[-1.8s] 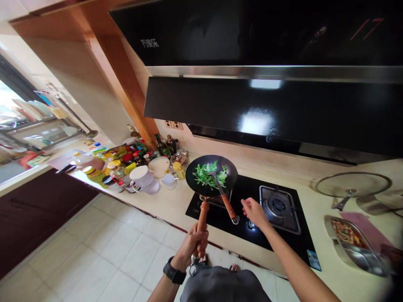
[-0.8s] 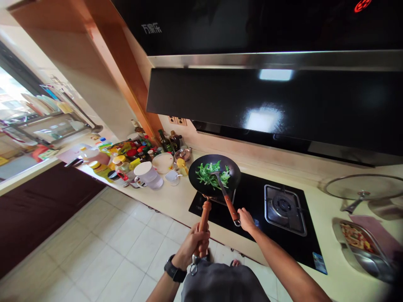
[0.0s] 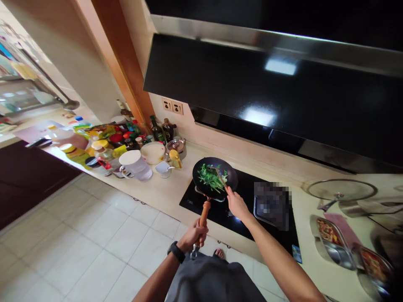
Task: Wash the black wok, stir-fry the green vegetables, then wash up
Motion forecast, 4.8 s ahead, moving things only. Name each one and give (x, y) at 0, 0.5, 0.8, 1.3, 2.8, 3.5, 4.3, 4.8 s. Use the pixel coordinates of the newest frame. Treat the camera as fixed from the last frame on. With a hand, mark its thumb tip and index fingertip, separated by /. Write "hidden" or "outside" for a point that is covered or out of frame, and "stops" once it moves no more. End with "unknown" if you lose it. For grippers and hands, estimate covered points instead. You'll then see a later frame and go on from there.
metal spatula with wooden handle: (225, 185) (225, 195) (218, 192) (225, 188) (227, 190) (219, 181) (206, 190) (210, 191)
green leafy vegetables: (212, 178) (209, 182) (209, 179) (209, 177) (207, 178) (205, 177) (200, 174) (199, 174)
right hand: (231, 199)/(230, 190) (244, 214)/(237, 201) (232, 208)/(227, 196) (233, 201)/(231, 193) (239, 206)/(236, 197) (225, 194)/(225, 187) (223, 210)/(222, 199) (226, 211)/(225, 200)

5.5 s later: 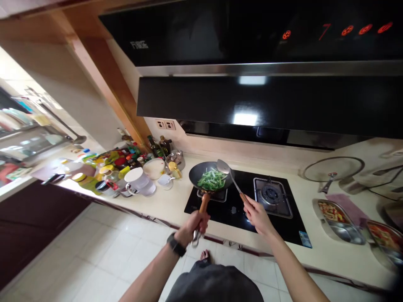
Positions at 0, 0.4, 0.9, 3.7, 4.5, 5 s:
black wok with wooden handle: (210, 178) (215, 182) (208, 192) (205, 195) (209, 186) (209, 186)
metal spatula with wooden handle: (236, 185) (247, 187) (255, 194) (251, 197) (225, 209) (216, 201)
green leafy vegetables: (212, 180) (216, 182) (211, 180) (208, 178) (209, 191) (207, 186)
left hand: (209, 219)/(200, 220) (215, 232)/(206, 231) (210, 234)/(201, 238) (205, 247)/(200, 246) (209, 235)/(204, 232) (208, 237)/(204, 232)
right hand: (244, 201)/(242, 197) (262, 214)/(254, 204) (263, 216)/(259, 205) (256, 214)/(255, 205) (241, 233)/(231, 215) (229, 217)/(224, 204)

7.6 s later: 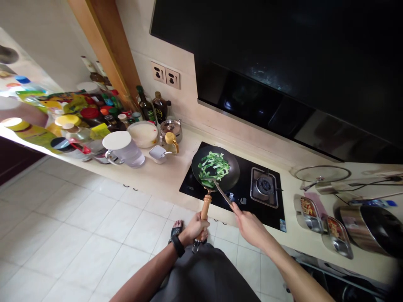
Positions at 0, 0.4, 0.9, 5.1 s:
black wok with wooden handle: (215, 169) (216, 170) (217, 170) (219, 180)
metal spatula with wooden handle: (225, 195) (218, 189) (223, 192) (270, 200)
green leafy vegetables: (213, 169) (213, 167) (212, 169) (224, 157)
right hand: (239, 215)/(234, 201) (228, 206)/(226, 194) (239, 212)/(231, 196) (279, 224)/(269, 209)

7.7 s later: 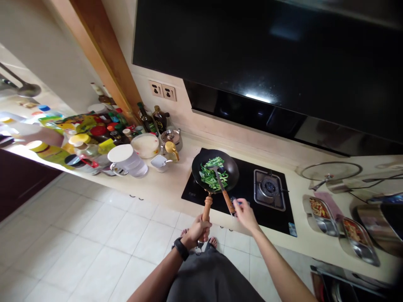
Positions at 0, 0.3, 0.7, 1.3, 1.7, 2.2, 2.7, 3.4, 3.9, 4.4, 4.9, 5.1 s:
metal spatula with wooden handle: (223, 189) (227, 185) (223, 185) (217, 182) (221, 187) (232, 180) (234, 177) (225, 167) (234, 179) (235, 168) (228, 176) (230, 176)
green leafy vegetables: (213, 174) (213, 174) (210, 177) (208, 168) (208, 172) (213, 172) (215, 167) (213, 171) (214, 171) (212, 165) (206, 168) (207, 166)
left hand: (214, 224)/(208, 219) (213, 225)/(209, 219) (212, 224)/(207, 218) (210, 223)/(205, 218) (209, 222)/(204, 217) (214, 215)/(206, 212) (218, 211)/(210, 210) (214, 210)/(210, 207) (214, 211)/(211, 208) (213, 213)/(211, 208) (215, 210)/(208, 208) (215, 211)/(207, 208)
right hand: (233, 200)/(234, 199) (233, 199)/(229, 187) (233, 201)/(228, 188) (223, 201)/(221, 188) (234, 207)/(228, 193) (244, 191)/(238, 183) (244, 187)/(237, 179) (238, 180)/(231, 170) (258, 192)/(245, 182) (243, 178)/(240, 176) (239, 179)/(235, 180) (241, 182)/(238, 181)

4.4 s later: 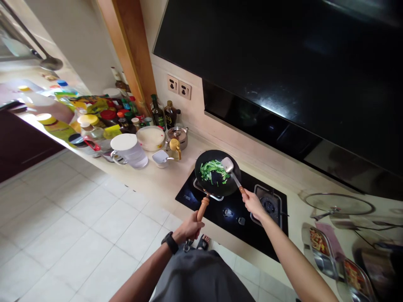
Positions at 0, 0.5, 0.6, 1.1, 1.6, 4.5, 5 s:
black wok with wooden handle: (218, 174) (217, 174) (218, 174) (234, 188) (309, 283) hidden hidden
metal spatula with wooden handle: (236, 180) (228, 187) (230, 187) (270, 210) outside outside outside
green leafy vegetables: (213, 171) (206, 173) (208, 171) (233, 183) (305, 276) hidden hidden
left hand: (205, 225)/(203, 218) (208, 222)/(200, 218) (207, 223)/(199, 217) (215, 254)/(206, 242) outside unknown
right hand: (243, 193)/(240, 189) (238, 193)/(234, 193) (241, 197)/(238, 196) (289, 233)/(284, 229) outside outside outside

